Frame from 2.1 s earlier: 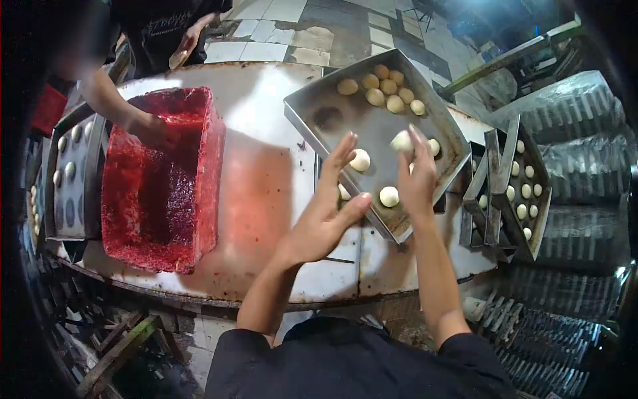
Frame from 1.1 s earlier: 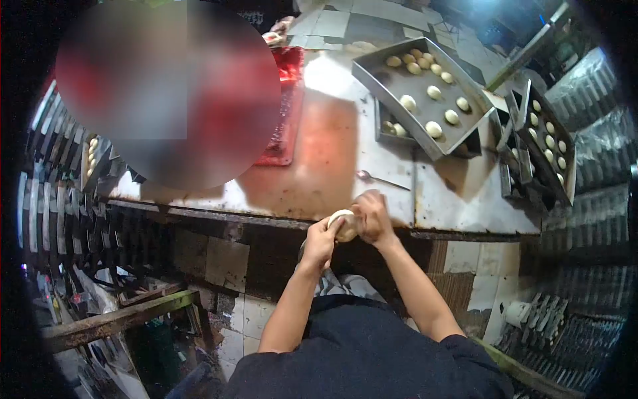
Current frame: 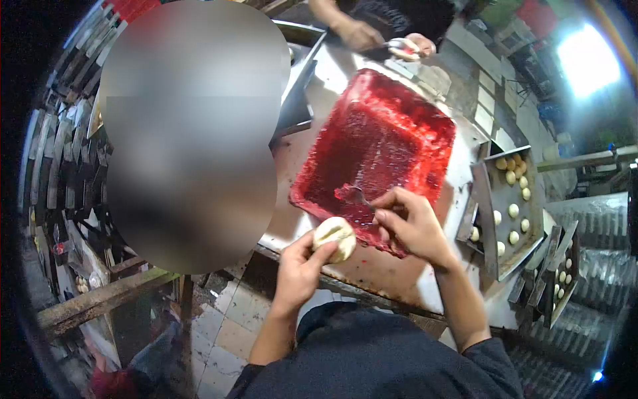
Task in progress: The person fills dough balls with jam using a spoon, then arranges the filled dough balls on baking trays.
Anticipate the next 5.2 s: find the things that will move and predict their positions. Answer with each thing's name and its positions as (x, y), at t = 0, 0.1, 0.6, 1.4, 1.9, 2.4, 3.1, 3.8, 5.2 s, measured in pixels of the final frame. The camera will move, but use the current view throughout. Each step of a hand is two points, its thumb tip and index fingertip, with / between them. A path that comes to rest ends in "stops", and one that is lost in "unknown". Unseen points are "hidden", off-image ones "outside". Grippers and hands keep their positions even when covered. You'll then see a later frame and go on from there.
metal spoon: (363, 201) (398, 226) (451, 269) (452, 282) stops
pale dough ball: (334, 239) (381, 244) (441, 296) outside outside (492, 348) (502, 298) (496, 182) (502, 180)
bunch of small dough pieces: (514, 170) (514, 170) (514, 170) (514, 170) (514, 170) (514, 170) (514, 170) (514, 170) (539, 184)
left hand: (334, 242)/(337, 230) (387, 244)/(388, 238) (445, 303)/(446, 291) outside outside (495, 347)/(490, 345) (520, 297)/(517, 293) (509, 210)/(508, 189) (545, 195)/(537, 184)
right hand: (379, 215)/(376, 210) (410, 247)/(410, 242) (460, 279)/(460, 278) outside outside (498, 358)/(500, 354) (510, 297)/(501, 286) (520, 261)/(521, 255) (503, 268)/(505, 269)

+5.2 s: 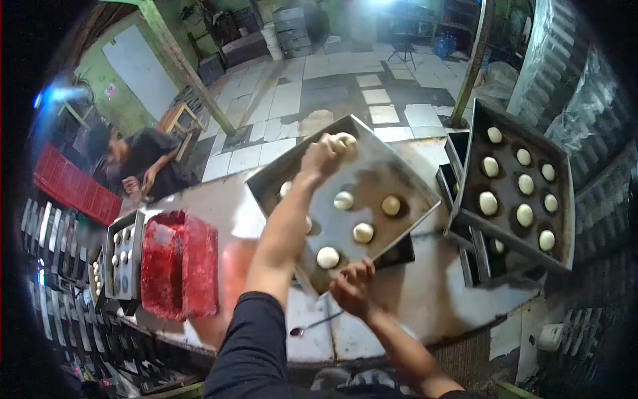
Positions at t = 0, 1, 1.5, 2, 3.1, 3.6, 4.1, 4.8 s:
metal spoon: (314, 324) (311, 332) (335, 325) (277, 335) (330, 342) (309, 316) (204, 311) (178, 312)
bunch of small dough pieces: (339, 143) (271, 321) (271, 318) (261, 327) (274, 330) stops
pale dough ball: hidden hidden hidden hidden (272, 350) (301, 348) (205, 336) (146, 329)
left hand: (345, 146)/(332, 146) (255, 322)/(257, 321) (256, 313)/(271, 311) (220, 330)/(237, 329) (262, 349)/(278, 343) (312, 345)/(319, 341) (212, 337)/(221, 336) (142, 329)/(148, 325)
right hand: (334, 282)/(338, 282) (316, 334)/(315, 331) (334, 332)/(338, 329) (259, 339)/(262, 331) (326, 352)/(320, 348) (303, 341)/(315, 309) (196, 330)/(201, 303) (171, 290)/(173, 285)

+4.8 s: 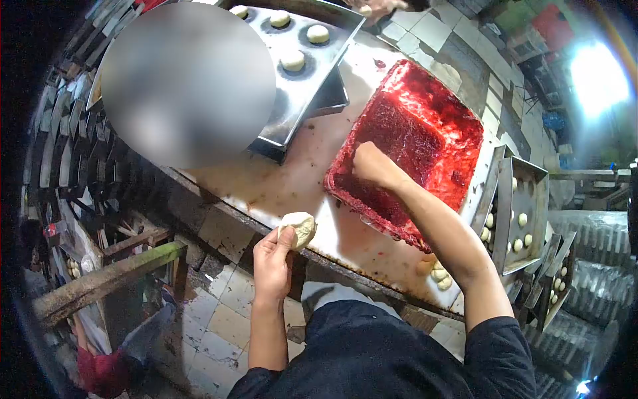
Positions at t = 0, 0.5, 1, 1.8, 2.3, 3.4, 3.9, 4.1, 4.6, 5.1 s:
metal spoon: (470, 256) (455, 250) (472, 288) (378, 176) (392, 193) (466, 286) stops
pale dough ball: (296, 229) (423, 239) (442, 286) (316, 271) (329, 214) (426, 367) outside outside (440, 373) (473, 356)
left hand: (290, 228)/(302, 220) (451, 256)/(455, 250) (471, 310)/(475, 299) (317, 295)/(330, 278) (322, 235)/(341, 220) outside outside outside outside/(455, 394) (490, 368)/(490, 365)
right hand: (357, 169)/(361, 163) (466, 265)/(468, 264) (481, 299)/(482, 298) (393, 186)/(393, 176) (409, 206)/(407, 198) outside/(454, 393) outside outside (456, 395)/(457, 391) (489, 374)/(490, 372)

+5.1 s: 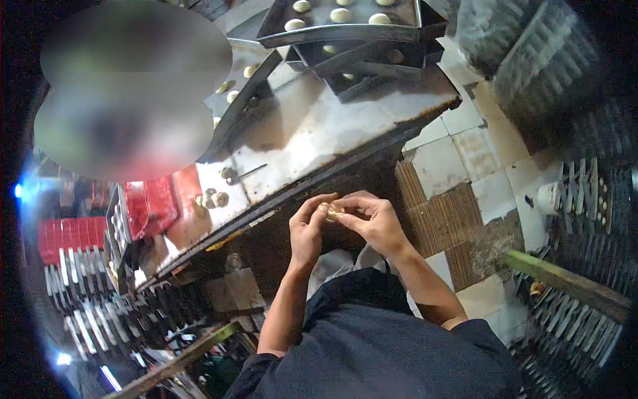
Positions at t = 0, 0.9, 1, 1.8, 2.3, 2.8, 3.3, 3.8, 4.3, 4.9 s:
metal spoon: (247, 174) (247, 174) (247, 174) (247, 174) (247, 174) (247, 174) (237, 187) (188, 201) (139, 214) (141, 215)
pale dough ball: (331, 211) (251, 172) (255, 172) (279, 120) (284, 108) stops
pale dough ball: hidden hidden hidden hidden hidden hidden (197, 184) (183, 231) (125, 251) (126, 244)
left hand: (324, 206)/(334, 197) (203, 175)/(214, 165) (205, 171)/(215, 159) (258, 86)/(253, 76) (203, 159)/(206, 156) (185, 185)/(189, 184) (194, 184)/(200, 182) (188, 228)/(194, 224) (123, 254)/(125, 249) (123, 248)/(128, 241)
right hand: (341, 213)/(340, 209) (209, 175)/(210, 172) (211, 168)/(213, 166) (267, 98)/(265, 94) (311, 109)/(312, 95) (295, 140)/(314, 141) (229, 192)/(229, 188) (170, 223)/(181, 203) (129, 217)/(129, 215) (130, 218)/(131, 216)

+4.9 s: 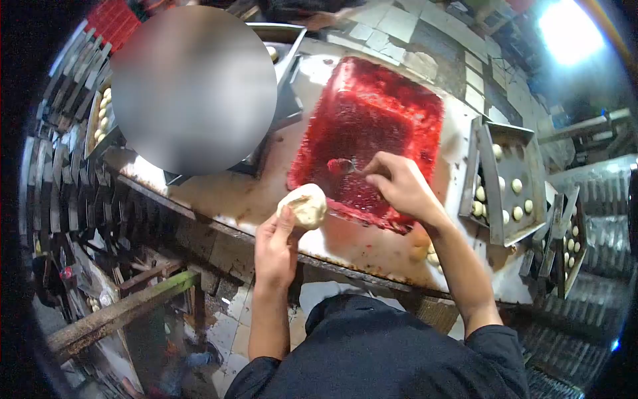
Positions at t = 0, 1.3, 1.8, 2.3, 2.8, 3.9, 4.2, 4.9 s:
metal spoon: (353, 169) (468, 265) (468, 265) (468, 265) (468, 265) (468, 265) (468, 265) (464, 253)
pale dough ball: (303, 206) (397, 372) (374, 371) (464, 352) (470, 338) (523, 237) (544, 183) (528, 183)
left hand: (284, 206)/(305, 200) outside/(407, 380) outside/(379, 391) (475, 362)/(477, 354) (493, 340)/(489, 341) (535, 241)/(540, 228) (554, 231)/(546, 203) (424, 255)/(413, 245)
right hand: (373, 178)/(372, 172) outside (383, 392)/(384, 388) (478, 367)/(481, 362) (485, 343)/(485, 339) (541, 241)/(535, 234) (553, 194)/(559, 187) (466, 268)/(469, 264)

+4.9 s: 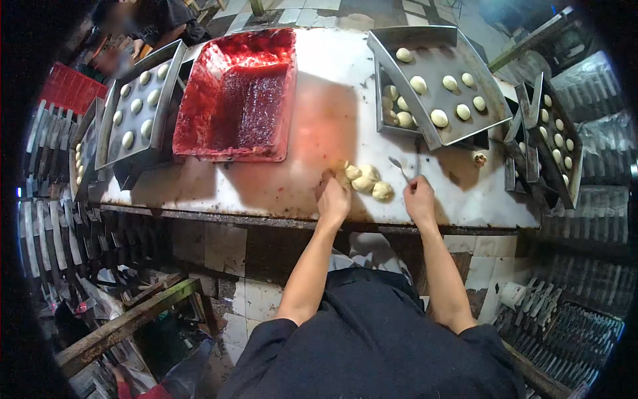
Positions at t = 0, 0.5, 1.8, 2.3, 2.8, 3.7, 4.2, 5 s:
metal spoon: (402, 172) (387, 185) hidden (292, 121) (413, 176) (425, 189) stops
pale dough ball: (334, 180) (316, 236) (156, 194) (264, 128) (379, 181) (335, 376) (491, 285) (461, 132)
left hand: (344, 184)/(330, 177) (315, 226)/(317, 223) (157, 196)/(157, 189) (258, 121)/(275, 117) (386, 191)/(383, 173) (331, 375)/(332, 363) (494, 273)/(488, 274) (465, 129)/(437, 95)
right hand: (407, 187)/(412, 182) (396, 195)/(391, 194) (212, 117)/(216, 114) (290, 129)/(291, 125) (416, 182)/(416, 175) (353, 381)/(348, 381) (500, 283)/(501, 279) (462, 133)/(454, 132)

